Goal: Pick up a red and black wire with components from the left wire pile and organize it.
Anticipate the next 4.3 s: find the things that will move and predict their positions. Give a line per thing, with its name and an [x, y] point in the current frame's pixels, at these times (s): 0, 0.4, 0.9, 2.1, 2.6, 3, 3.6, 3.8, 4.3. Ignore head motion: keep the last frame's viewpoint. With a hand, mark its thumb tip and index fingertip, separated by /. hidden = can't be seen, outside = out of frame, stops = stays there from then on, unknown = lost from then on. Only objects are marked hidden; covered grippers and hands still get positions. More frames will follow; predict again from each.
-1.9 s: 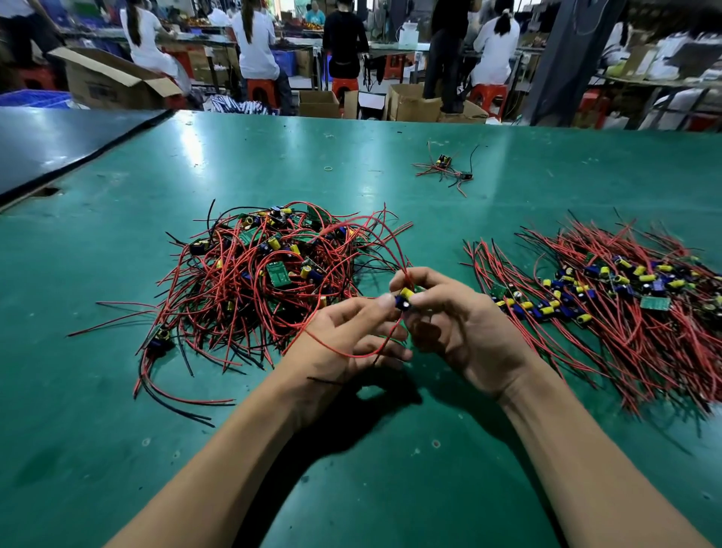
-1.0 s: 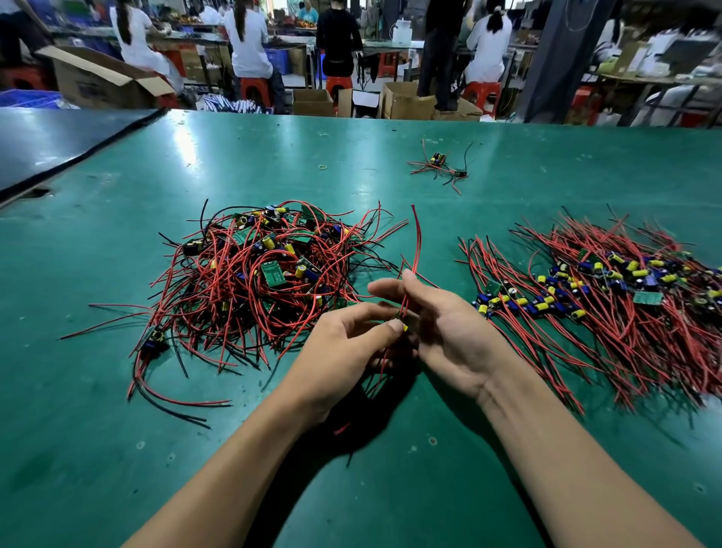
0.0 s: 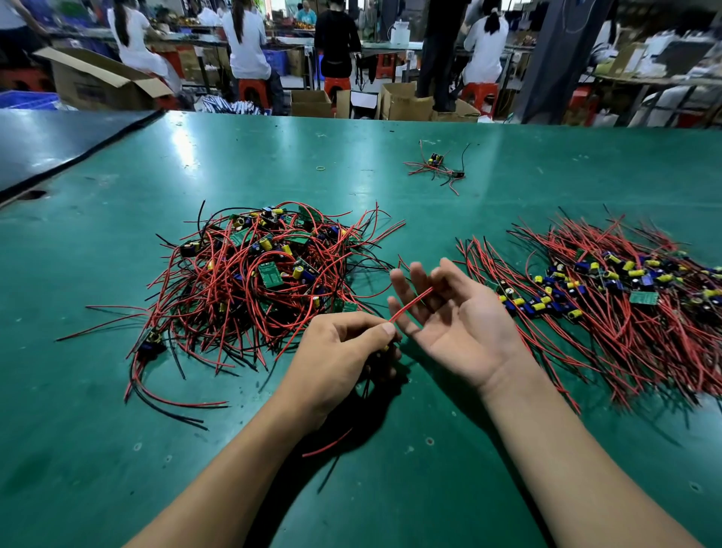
small circuit board with red and black wires: [380, 348] [383, 352] [375, 351] [380, 315] [394, 274] [382, 342] [385, 353] [388, 354] [383, 359]
left hand: [392, 328]/[401, 342] [393, 321]/[405, 332] [392, 322]/[401, 342] [367, 307]/[376, 290] [367, 307]/[366, 283] [389, 316]/[395, 325] [379, 336]/[393, 338] [390, 330]/[392, 341] [387, 335]/[397, 335]
right hand: [434, 261]/[437, 278] [394, 271]/[370, 291] [419, 265]/[415, 279] [383, 315]/[378, 303] [415, 260]/[398, 287] [369, 299]/[378, 319] [377, 285]/[380, 315] [374, 285]/[376, 319] [390, 273]/[382, 313]

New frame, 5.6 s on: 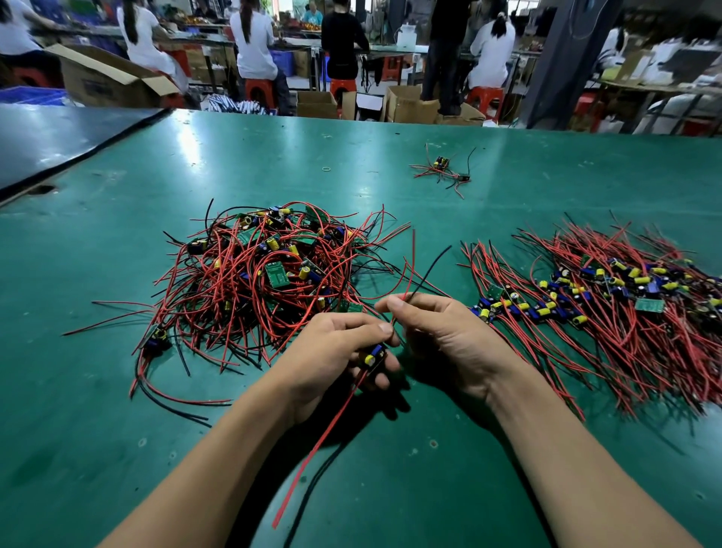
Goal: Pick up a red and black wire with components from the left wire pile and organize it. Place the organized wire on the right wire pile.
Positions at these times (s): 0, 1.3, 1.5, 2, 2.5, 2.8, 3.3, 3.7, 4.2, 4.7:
small circuit board with red and black wires: [375, 356] [384, 334] [384, 322] [482, 299] hidden hidden hidden hidden [484, 300] [484, 300]
small circuit board with red and black wires: [354, 308] hidden hidden [350, 309] [364, 322] [357, 326] [390, 314] [391, 329] [379, 326] [360, 318]
left hand: [392, 328]/[398, 343] [350, 281]/[393, 310] [346, 279]/[387, 298] [354, 307]/[353, 287] [379, 322]/[364, 310] [388, 327]/[374, 320] [387, 301]/[400, 305] [395, 311]/[411, 326] [389, 307]/[402, 309] [373, 299]/[383, 302]
right hand: [382, 304]/[375, 313] [400, 281]/[405, 309] [364, 325]/[395, 318] [454, 287]/[475, 271] [424, 302]/[432, 289] [411, 298]/[410, 302] [399, 292]/[382, 292] [400, 293]/[388, 313] [398, 310]/[391, 310] [394, 353]/[398, 338]

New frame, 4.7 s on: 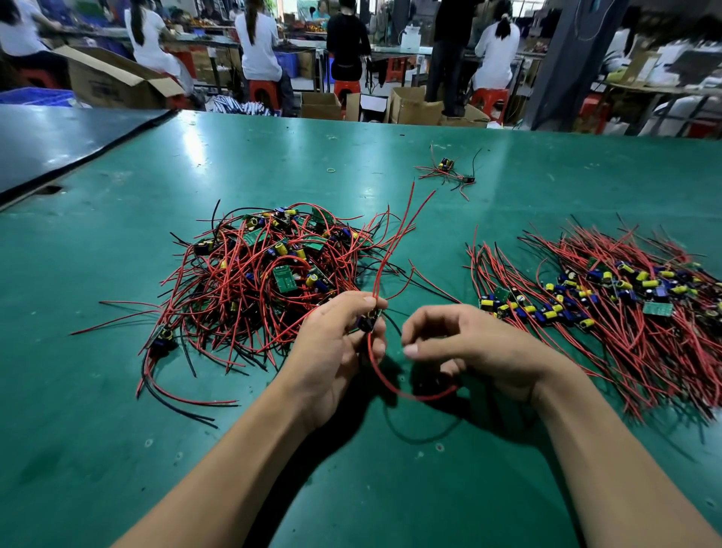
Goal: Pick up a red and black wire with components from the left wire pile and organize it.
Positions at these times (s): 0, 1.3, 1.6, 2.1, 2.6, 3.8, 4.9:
small circuit board with red and black wires: [367, 321] [398, 360] [395, 361] [394, 367] [391, 363] [372, 304] [416, 336]
left hand: [379, 302]/[389, 305] [409, 332]/[420, 349] [400, 337]/[401, 359] [409, 342]/[410, 366] [407, 333]/[411, 362] [374, 276]/[378, 295] [415, 312]/[426, 322]
right hand: [400, 357]/[404, 341] [401, 292]/[395, 318] [389, 307]/[383, 324] [432, 270]/[421, 303] [415, 284]/[404, 312] [386, 365]/[391, 352] [418, 276]/[408, 296]

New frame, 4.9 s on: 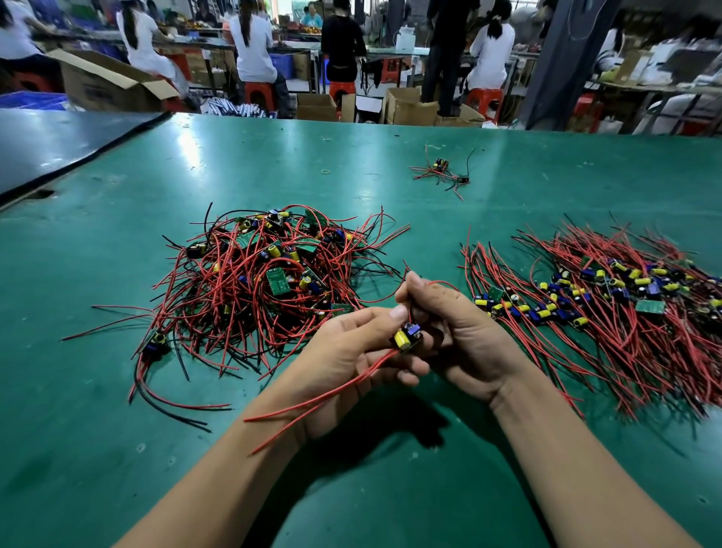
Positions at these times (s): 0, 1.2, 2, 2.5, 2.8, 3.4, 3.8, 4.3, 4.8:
small circuit board with red and black wires: [407, 337] [392, 356] [407, 368] [411, 377] [402, 380] [396, 380] [396, 381] [396, 386] [396, 343]
left hand: [406, 313]/[418, 322] [400, 329]/[408, 339] [414, 340]/[428, 349] [420, 349]/[427, 359] [414, 337]/[426, 347] [413, 348]/[416, 357] [419, 350]/[420, 361] [419, 351]/[420, 363] [361, 284]/[402, 301]
right hand: [409, 276]/[400, 297] [401, 284]/[389, 308] [388, 315]/[390, 316] [420, 276]/[424, 293] [428, 264]/[411, 297] [403, 299]/[397, 332] [436, 275]/[430, 289] [453, 258]/[427, 292] [402, 284]/[411, 303]

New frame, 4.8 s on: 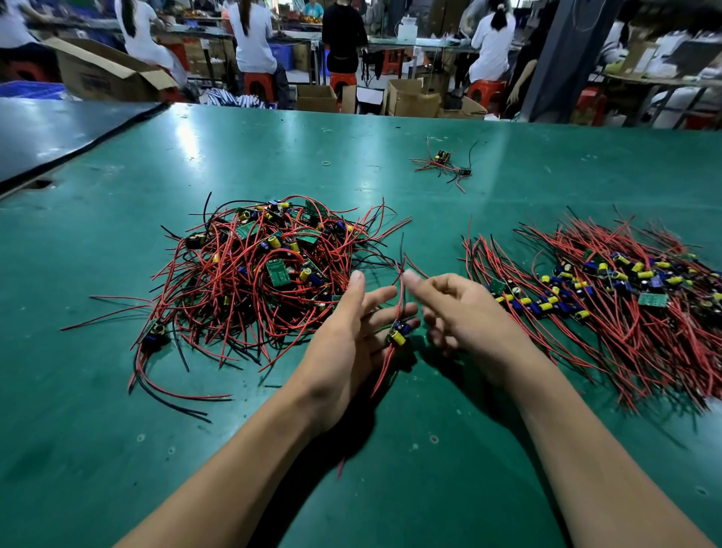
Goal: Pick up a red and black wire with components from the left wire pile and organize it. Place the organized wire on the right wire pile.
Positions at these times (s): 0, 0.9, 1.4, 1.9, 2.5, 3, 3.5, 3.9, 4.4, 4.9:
small circuit board with red and black wires: [398, 333] hidden hidden [482, 294] stops
small circuit board with red and black wires: [342, 303] [342, 302] [352, 315] [372, 301] [456, 244] [403, 291] [397, 311] [418, 337] [403, 354] [387, 355]
left hand: [363, 275]/[404, 292] [339, 312]/[349, 286] [357, 323]/[365, 285] [369, 306]/[371, 275] [362, 289]/[367, 285] [377, 283]/[389, 294] [405, 327]/[393, 302] [427, 349]/[420, 326] [415, 341]/[418, 348] [398, 322]/[401, 337]
right hand: [404, 274]/[413, 294] [420, 296]/[424, 282] [417, 295]/[416, 290] [382, 325]/[369, 288] [458, 251]/[465, 235] [420, 294]/[406, 278] [409, 279]/[400, 280] [419, 263]/[409, 285] [413, 259]/[401, 295] [382, 293]/[374, 323]

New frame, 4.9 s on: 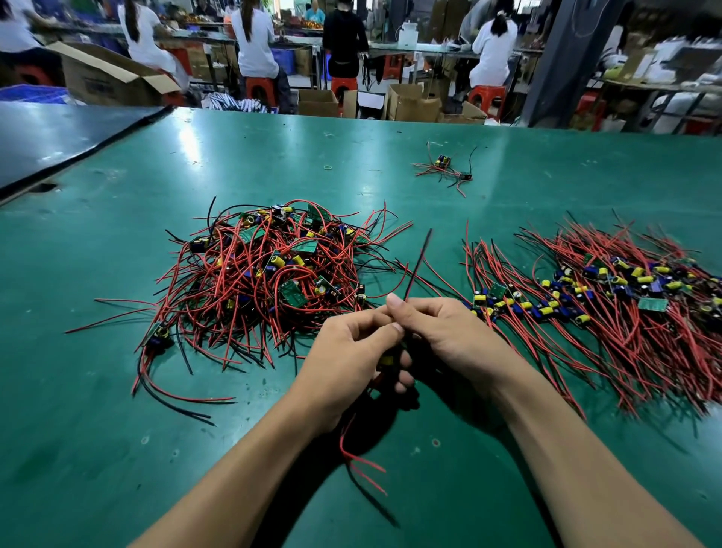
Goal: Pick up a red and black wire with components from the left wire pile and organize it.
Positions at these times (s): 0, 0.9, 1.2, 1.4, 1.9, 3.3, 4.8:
small circuit board with red and black wires: [389, 359] [394, 365] [387, 365] [389, 372] [400, 385] [396, 318] [394, 364]
left hand: [401, 326]/[404, 341] [410, 336]/[415, 343] [401, 329]/[395, 341] [412, 339]/[404, 350] [428, 356]/[421, 369] [390, 290]/[410, 314] [401, 336]/[403, 340]
right hand: [385, 298]/[376, 327] [428, 262]/[412, 303] [386, 300]/[376, 315] [402, 288]/[399, 308] [449, 261]/[438, 297] [400, 292]/[405, 326] [379, 304]/[371, 323]

